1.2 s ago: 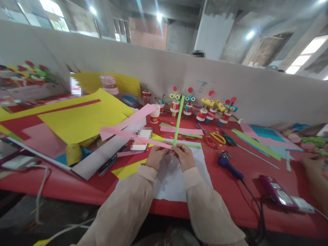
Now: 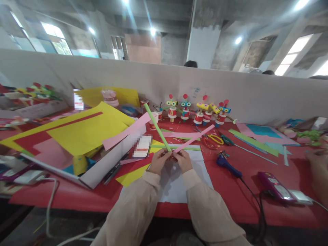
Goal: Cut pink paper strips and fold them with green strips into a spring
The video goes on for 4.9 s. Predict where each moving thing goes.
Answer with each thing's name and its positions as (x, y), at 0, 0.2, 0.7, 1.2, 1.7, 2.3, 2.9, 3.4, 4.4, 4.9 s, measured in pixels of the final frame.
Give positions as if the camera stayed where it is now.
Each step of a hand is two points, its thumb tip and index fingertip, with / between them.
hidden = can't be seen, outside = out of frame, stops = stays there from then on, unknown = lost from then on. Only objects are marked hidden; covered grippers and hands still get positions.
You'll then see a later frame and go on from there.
left hand: (173, 153)/(172, 152) (173, 154)/(171, 153) (175, 154)/(171, 159) (172, 152)/(167, 161) (172, 153)/(167, 159) (172, 154)/(166, 160) (172, 154)/(169, 159) (171, 153)/(169, 155) stops

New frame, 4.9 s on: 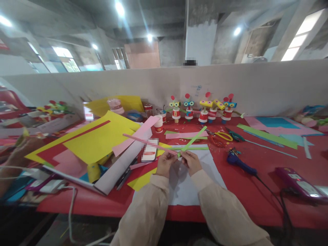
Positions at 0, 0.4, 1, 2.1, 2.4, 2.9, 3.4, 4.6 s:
right hand: (180, 151)/(181, 157) (181, 151)/(181, 157) (182, 151)/(182, 153) (178, 156)/(179, 158) (178, 155)/(179, 156) (179, 153)/(181, 157) (178, 154)/(178, 154) (176, 157)/(177, 154)

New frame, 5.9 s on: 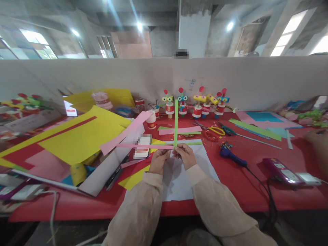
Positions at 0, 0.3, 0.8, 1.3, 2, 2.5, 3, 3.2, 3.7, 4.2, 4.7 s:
left hand: (173, 151)/(172, 148) (172, 150)/(171, 146) (172, 150)/(170, 148) (172, 150)/(168, 149) (171, 149)/(168, 151) (172, 149)/(170, 151) (173, 149)/(172, 155) (173, 150)/(173, 155) (174, 150)/(174, 155) (174, 151)/(173, 154) (173, 150)/(170, 157)
right hand: (174, 148)/(176, 149) (172, 149)/(174, 150) (172, 150)/(175, 150) (170, 153)/(170, 153) (172, 149)/(172, 151) (173, 148)/(174, 150) (173, 148)/(174, 152) (174, 147)/(175, 152) (174, 147)/(175, 152) (175, 146)/(175, 151) (172, 151)/(173, 152)

